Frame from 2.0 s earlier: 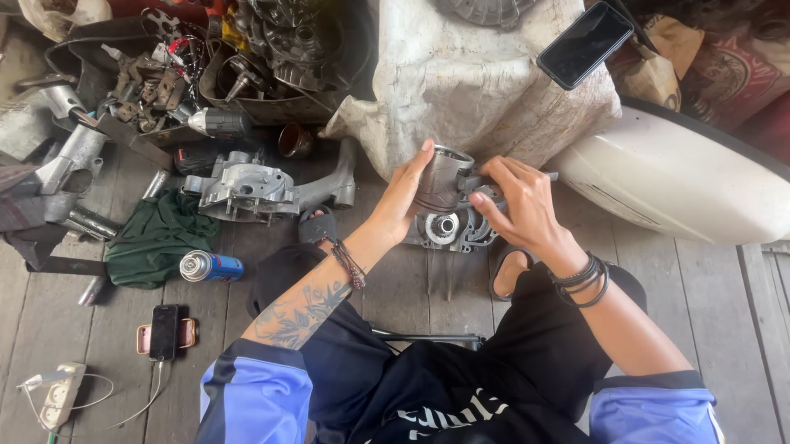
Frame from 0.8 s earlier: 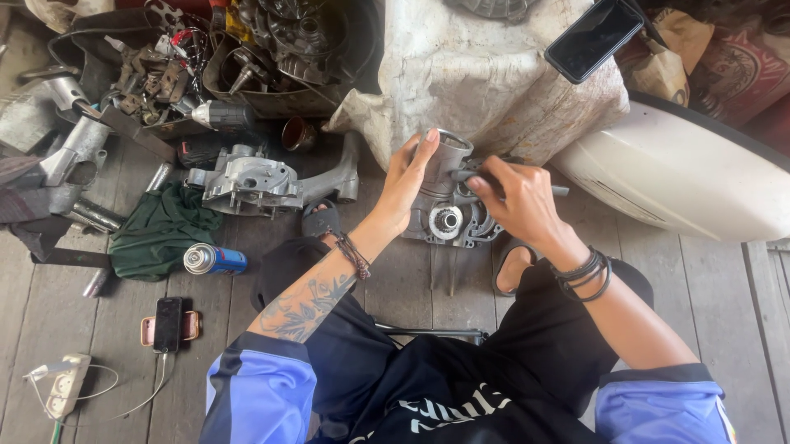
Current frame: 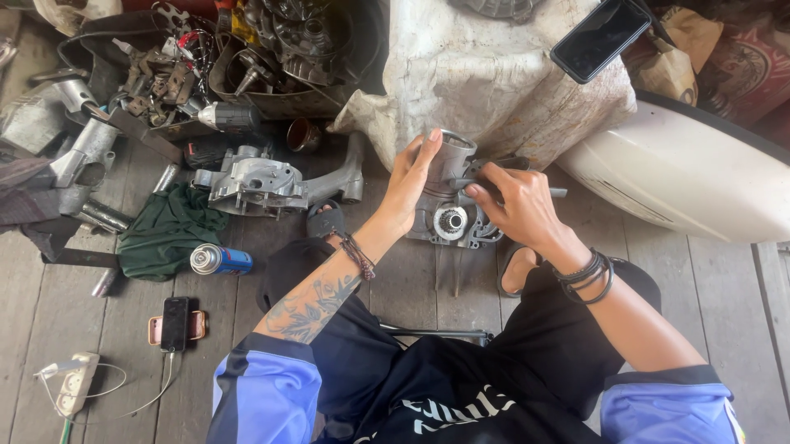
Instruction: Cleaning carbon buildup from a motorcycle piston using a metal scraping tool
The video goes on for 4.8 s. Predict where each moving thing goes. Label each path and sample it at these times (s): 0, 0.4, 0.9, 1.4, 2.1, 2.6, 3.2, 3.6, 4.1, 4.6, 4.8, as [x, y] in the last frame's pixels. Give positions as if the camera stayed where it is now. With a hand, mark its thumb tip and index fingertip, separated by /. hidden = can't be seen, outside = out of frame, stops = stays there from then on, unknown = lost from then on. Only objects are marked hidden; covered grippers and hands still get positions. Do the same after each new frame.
left hand: [445, 122]/[445, 135] [444, 127]/[452, 158] [426, 123]/[425, 143] [426, 119]/[443, 137] [420, 123]/[458, 146] [421, 120]/[442, 134] [421, 118]/[433, 131] [448, 131]/[454, 146] [441, 140]/[441, 146] [450, 138]/[451, 144] [454, 143]/[448, 144]
right hand: [472, 188]/[484, 186] [470, 189]/[481, 189] [467, 194]/[477, 192] [473, 192]/[481, 190] [470, 199]/[476, 196] [468, 193]/[474, 177] [471, 185]/[483, 169] [469, 190]/[479, 176] [474, 186]/[482, 180] [476, 186]/[483, 182] [480, 182]/[489, 180]

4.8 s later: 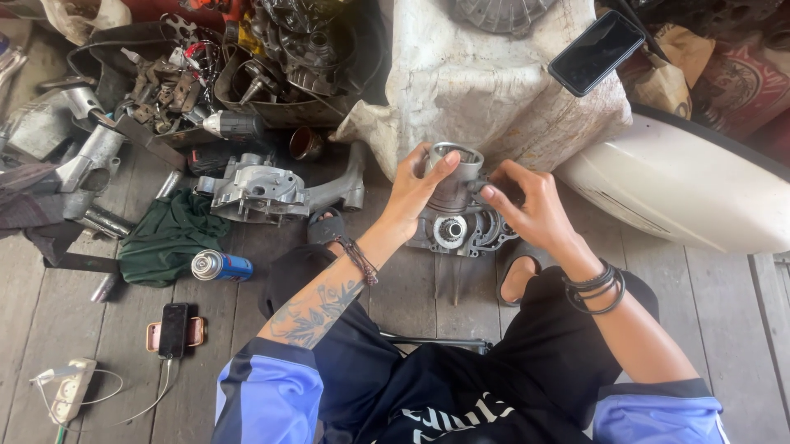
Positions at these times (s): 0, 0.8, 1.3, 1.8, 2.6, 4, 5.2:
silver metal piston: [453, 178] [453, 184] [457, 181] [472, 162] [482, 165] [499, 153] [497, 158]
long dark metal scraping tool: [504, 186] [509, 192] [513, 192] [513, 150] [599, 158] [585, 158] [592, 164]
left hand: [458, 152]/[452, 153] [468, 163]/[461, 161] [463, 157]/[460, 157] [484, 118]/[485, 137] [450, 130]/[500, 129] [483, 121]/[518, 128] [482, 122]/[515, 127]
right hand: [483, 190]/[492, 188] [486, 192]/[495, 190] [487, 190]/[494, 189] [521, 152]/[523, 130] [611, 162]/[583, 152] [570, 151]/[542, 173] [581, 157]/[557, 177]

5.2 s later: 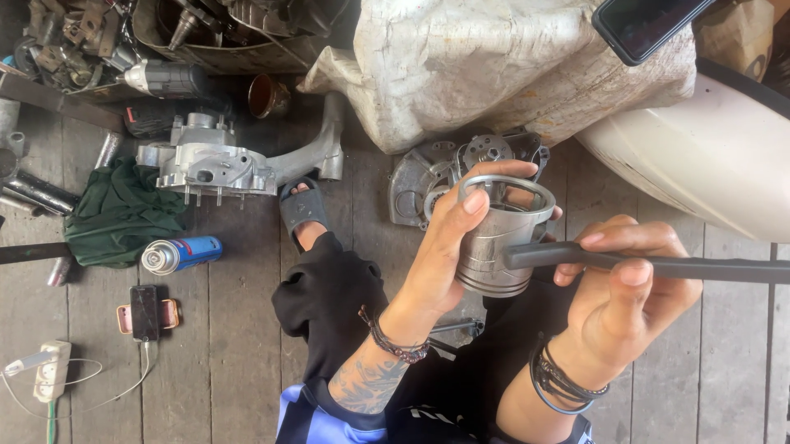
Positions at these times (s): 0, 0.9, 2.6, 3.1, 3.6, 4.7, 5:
silver metal piston: [502, 236] [505, 236] [447, 274] [445, 274] stops
large black smartphone in dark blue case: [647, 21] [647, 21] [647, 21] [647, 21] [647, 21] [658, 14] [673, 26]
left hand: [483, 191]/[535, 172] [491, 195]/[533, 172] [420, 231]/[480, 221] [414, 232]/[480, 223] [422, 229]/[479, 220] [415, 229]/[474, 219] [414, 229]/[472, 219]
right hand: [640, 270]/[589, 253] [622, 268]/[575, 255] outside outside/[780, 3] outside/[754, 7] [596, 23]/[720, 13] [596, 42]/[732, 25]

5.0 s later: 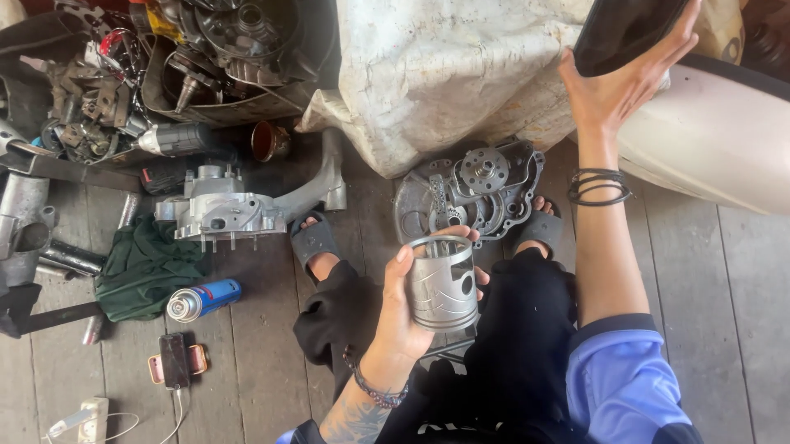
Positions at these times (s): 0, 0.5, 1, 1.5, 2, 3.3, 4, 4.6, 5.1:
large black smartphone in dark blue case: [627, 28] [634, 44] [611, 47] [595, 56] [594, 54] [623, 36] [617, 41] [616, 19] [627, 23]
right hand: [566, 47]/[692, 15] [570, 57]/[705, 27] [554, 67]/[670, 24] [540, 90]/[670, 35] [536, 72]/[658, 26] outside [595, 15]/outside [581, 11]/outside [660, 33]/[711, 1]

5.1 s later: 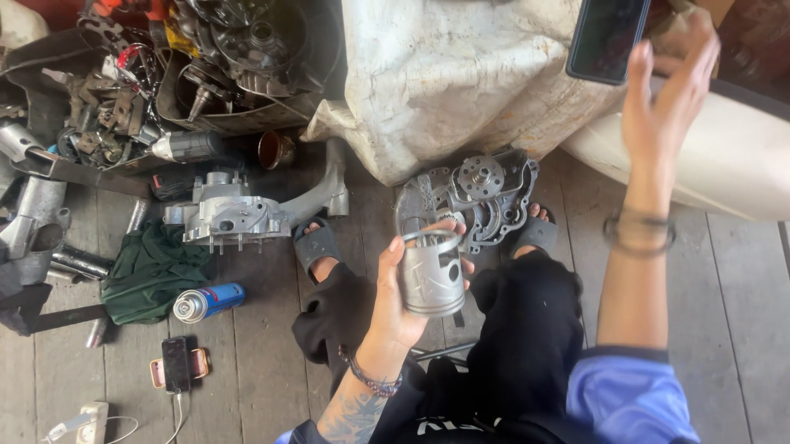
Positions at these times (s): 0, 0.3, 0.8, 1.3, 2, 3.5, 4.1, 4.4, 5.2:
silver metal piston: [432, 274] [421, 292] [414, 310] [416, 233] [442, 288] [423, 286] [421, 281] [428, 284] [424, 295]
long dark metal scraping tool: hidden hidden hidden [530, 264] [553, 266] [555, 256] [538, 268] [550, 248] [569, 244]
left hand: [401, 236]/[454, 224] [384, 254]/[444, 239] [377, 268]/[439, 250] [369, 202]/[426, 195] [420, 243]/[465, 230] [398, 252]/[441, 218] [393, 249]/[438, 217] [401, 247]/[447, 217] [396, 257]/[454, 235]
right hand: [638, 44]/[682, 17] [450, 222]/[443, 214] [438, 260]/[432, 259] [550, 248]/[533, 245] [547, 269]/[536, 258] [524, 264]/[503, 248] [492, 285]/[490, 232] [514, 265]/[528, 214] [541, 255]/[549, 237]

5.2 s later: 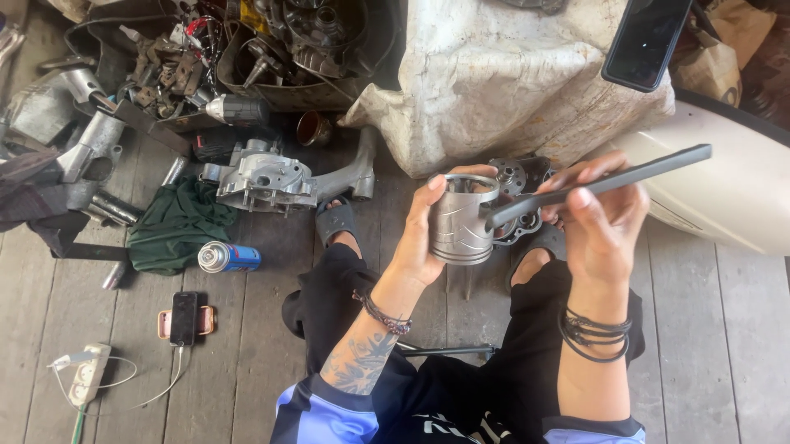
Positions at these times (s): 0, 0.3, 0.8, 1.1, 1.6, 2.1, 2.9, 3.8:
silver metal piston: [463, 220] [466, 223] [458, 214] [458, 210] [456, 215] [456, 219] [462, 236] [467, 242]
long dark metal scraping tool: [597, 186] [595, 191] [582, 201] [561, 212] [587, 203] [581, 207] [591, 206] [607, 207]
left hand: [445, 177]/[495, 172] [457, 207]/[498, 170] [429, 173]/[483, 160] [425, 170]/[481, 157] [419, 172]/[480, 161] [420, 175]/[482, 164] [434, 177]/[508, 170] [446, 183]/[508, 179]
right hand: [573, 192]/[579, 183] [565, 203]/[572, 189] [543, 214]/[553, 202] [522, 226]/[535, 215] [547, 216]/[558, 204] [546, 218]/[554, 208] [565, 221]/[568, 206] [584, 219]/[590, 205]

